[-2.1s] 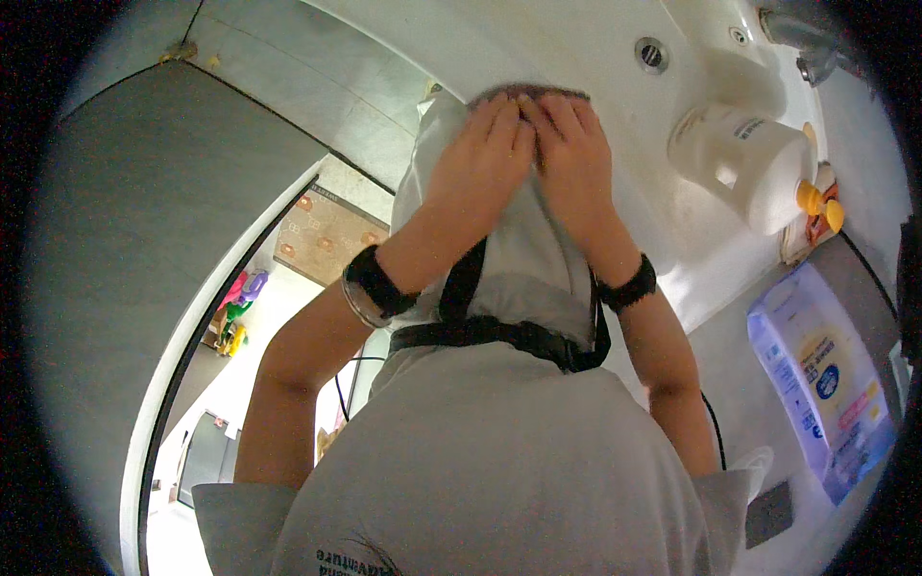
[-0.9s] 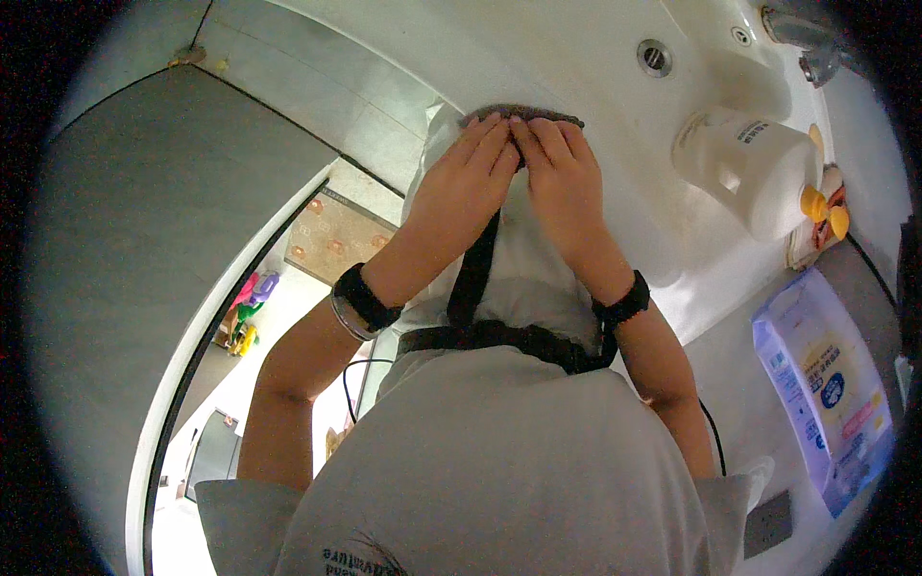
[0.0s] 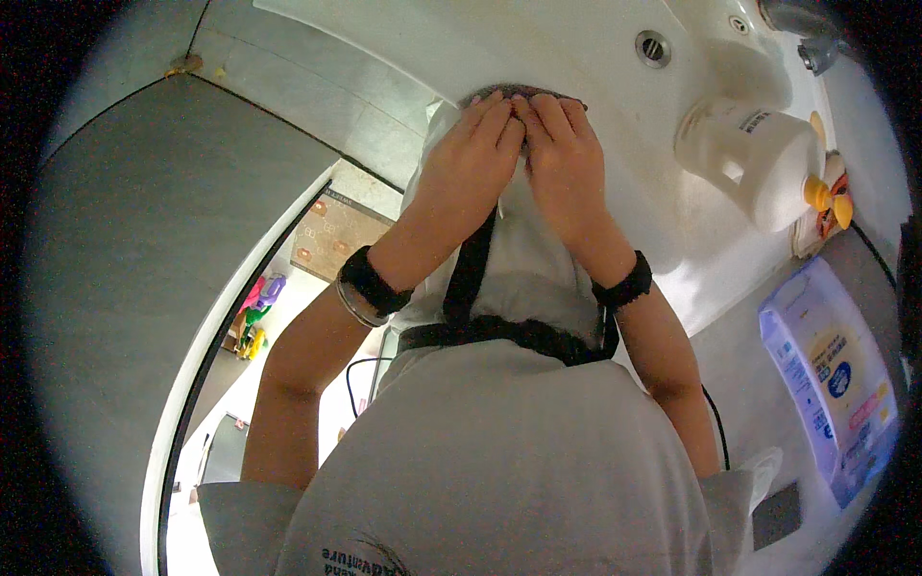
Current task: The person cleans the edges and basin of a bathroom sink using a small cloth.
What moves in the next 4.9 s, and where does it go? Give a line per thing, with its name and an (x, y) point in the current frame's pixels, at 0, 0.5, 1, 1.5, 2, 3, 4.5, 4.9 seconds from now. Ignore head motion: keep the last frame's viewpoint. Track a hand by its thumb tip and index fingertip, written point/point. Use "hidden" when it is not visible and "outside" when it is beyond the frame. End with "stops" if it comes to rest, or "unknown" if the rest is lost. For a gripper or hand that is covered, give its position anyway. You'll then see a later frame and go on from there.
small gray-brown cloth: (523, 99) (519, 116) (511, 98) (503, 61) (671, 64) (715, 58) (692, 39) (684, 32)
left hand: (505, 154)/(513, 123) (498, 168)/(509, 138) (484, 132)/(511, 103) (490, 88)/(515, 68) (714, 4)/outside unknown
right hand: (526, 141)/(522, 111) (524, 150)/(519, 116) (533, 121)/(522, 90) (530, 79)/(514, 63) (664, 80)/(668, 77) (714, 66)/(719, 64) (720, 80)/(705, 63) (721, 65)/(711, 44)

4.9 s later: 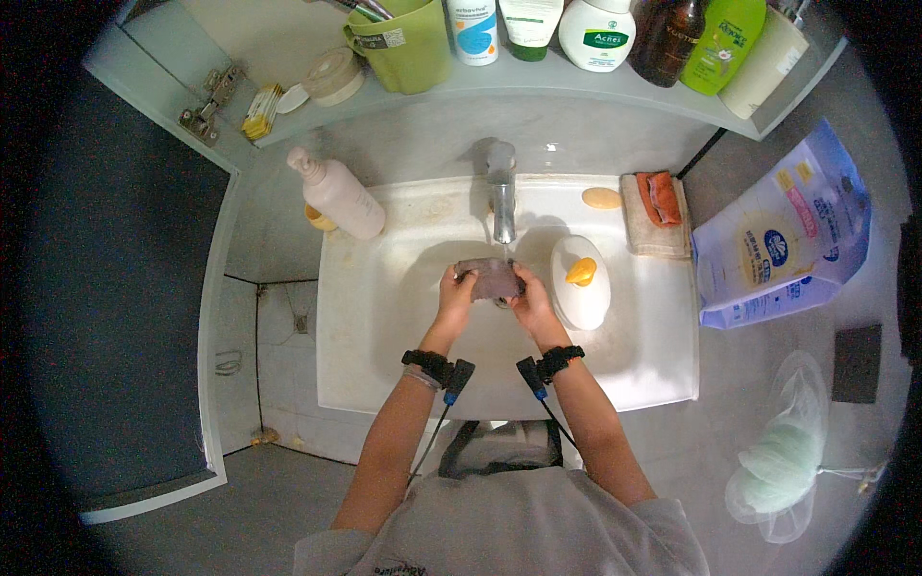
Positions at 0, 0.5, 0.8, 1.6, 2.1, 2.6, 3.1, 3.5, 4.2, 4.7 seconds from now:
small gray-brown cloth: (490, 278) (488, 272) (497, 274) (491, 270) (498, 273) (499, 268) (461, 300) (438, 314) (426, 317) (444, 321)
chrome faucet lever: (500, 160) (500, 160) (500, 160) (500, 160) (500, 160) (500, 160) (498, 167) (502, 172) (502, 183) (502, 183)
left hand: (475, 271)/(475, 265) (486, 270)/(489, 262) (480, 267)/(482, 260) (490, 268)/(494, 261) (488, 265)/(492, 259) (485, 260)/(486, 256) (456, 280)/(461, 283) (443, 299)/(438, 296) (414, 296)/(428, 311) (431, 293)/(446, 303)
right hand: (519, 266)/(508, 260) (504, 275)/(497, 254) (520, 273)/(518, 251) (508, 277)/(502, 257) (521, 275)/(520, 261) (522, 272)/(522, 257) (506, 237)/(510, 199) (499, 233)/(503, 189) (502, 320)/(498, 292) (503, 319)/(501, 298)

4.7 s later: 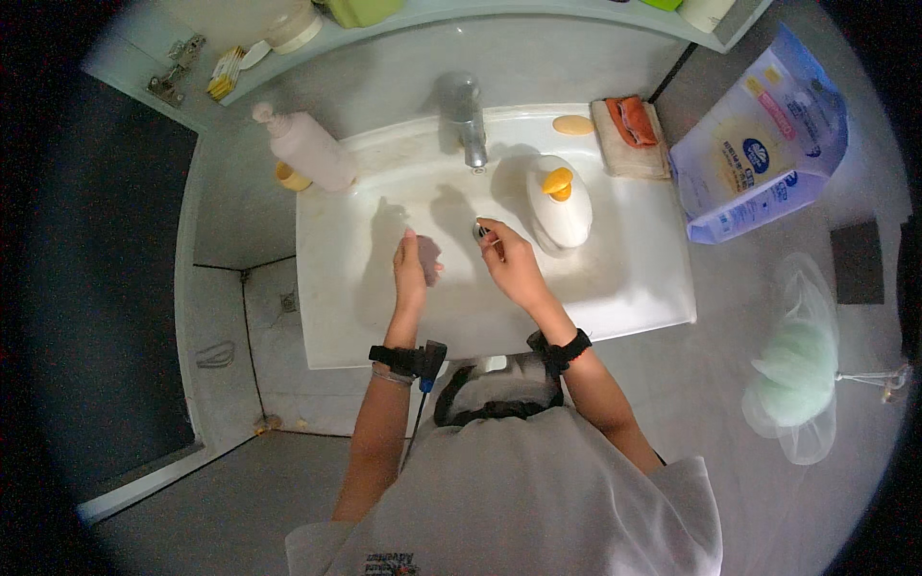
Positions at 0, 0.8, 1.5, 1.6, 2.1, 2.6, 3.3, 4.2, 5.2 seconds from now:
small gray-brown cloth: (426, 259) (454, 242) (477, 253) (472, 259) (424, 329) (415, 340) (376, 340) (338, 342) (325, 343)
left hand: (409, 230)/(426, 241) (418, 235)/(425, 235) (388, 284)/(381, 272) (380, 294)/(376, 283) (447, 368)/(416, 340) (437, 362)/(419, 345) (397, 359)/(379, 344) (348, 365)/(335, 347) (331, 363)/(324, 347)
right hand: (486, 246)/(481, 225) (486, 230)/(479, 231) (486, 250)/(487, 243) (478, 270)/(474, 259) (447, 353)/(429, 343) (441, 338)/(421, 333) (402, 344)/(382, 336) (359, 349)/(341, 342) (344, 352)/(332, 344)

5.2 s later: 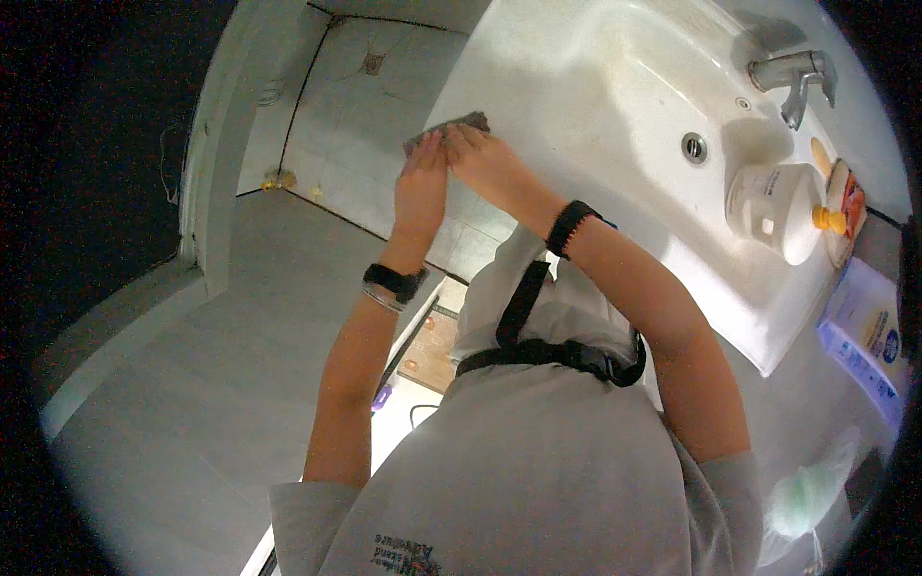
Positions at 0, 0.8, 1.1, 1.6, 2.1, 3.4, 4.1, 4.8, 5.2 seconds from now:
small gray-brown cloth: (447, 134) (454, 138) (453, 145) (451, 135) (456, 145) (463, 162) (462, 155) (460, 141) (526, 188)
left hand: (439, 163)/(442, 137) (442, 166)/(450, 145) (440, 170)/(447, 153) (437, 161)/(446, 144) (439, 174)/(447, 156) (447, 186)/(460, 168) (447, 177)/(457, 160) (446, 168)/(457, 148) (505, 215)/(524, 191)
right hand: (466, 159)/(455, 139) (469, 166)/(462, 149) (465, 172)/(462, 158) (460, 164)/(456, 147) (469, 177)/(462, 157) (473, 188)/(469, 170) (475, 183)/(467, 160) (472, 172)/(466, 149) (539, 227)/(536, 195)

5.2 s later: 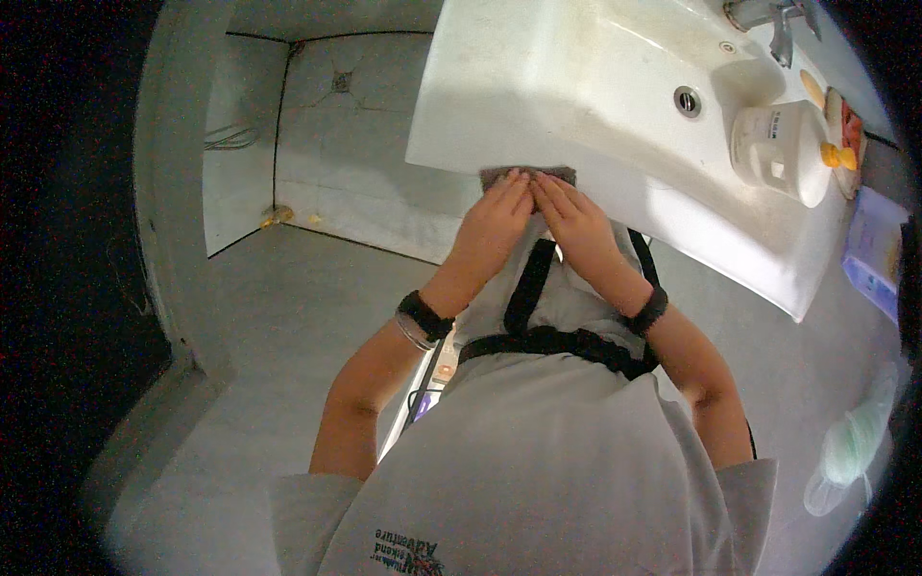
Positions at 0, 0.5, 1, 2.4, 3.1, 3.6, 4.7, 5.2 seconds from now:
small gray-brown cloth: (527, 180) (510, 119) (517, 159) (479, 171) (499, 169) (526, 141) (505, 107) (486, 67)
left hand: (512, 212)/(525, 184) (500, 151)/(509, 126) (504, 195)/(514, 162) (466, 198)/(471, 169) (486, 202)/(497, 173) (515, 171)/(525, 138) (492, 131)/(499, 101) (479, 91)/(480, 70)
right hand: (549, 217)/(539, 186) (530, 153)/(522, 124) (537, 197)/(527, 172) (496, 197)/(486, 177) (522, 206)/(510, 179) (547, 176)/(537, 148) (518, 135)/(512, 114) (503, 98)/(494, 78)

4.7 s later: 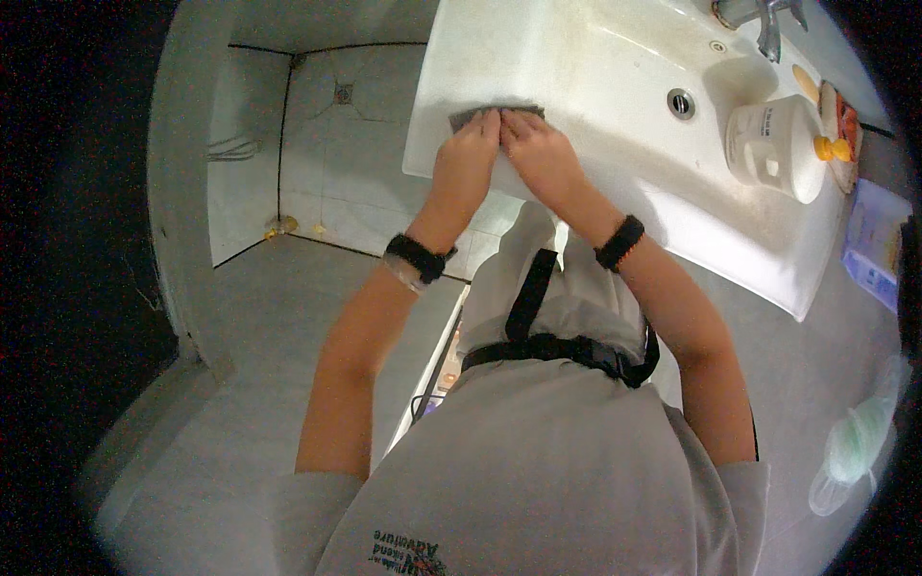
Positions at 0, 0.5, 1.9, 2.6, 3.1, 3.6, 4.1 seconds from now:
small gray-brown cloth: (497, 117) (478, 78) (440, 87) (434, 107) (435, 110) (436, 100) (440, 72)
left hand: (485, 140)/(491, 111) (471, 102)/(471, 81) (417, 116)/(422, 89) (411, 134)/(420, 102) (408, 136)/(417, 106) (416, 123)/(424, 95) (423, 95)/(429, 73)
right hand: (510, 144)/(504, 124) (495, 107)/(485, 88) (437, 122)/(435, 106) (431, 135)/(430, 119) (431, 137)/(428, 122) (437, 124)/(432, 108) (445, 103)/(441, 86)

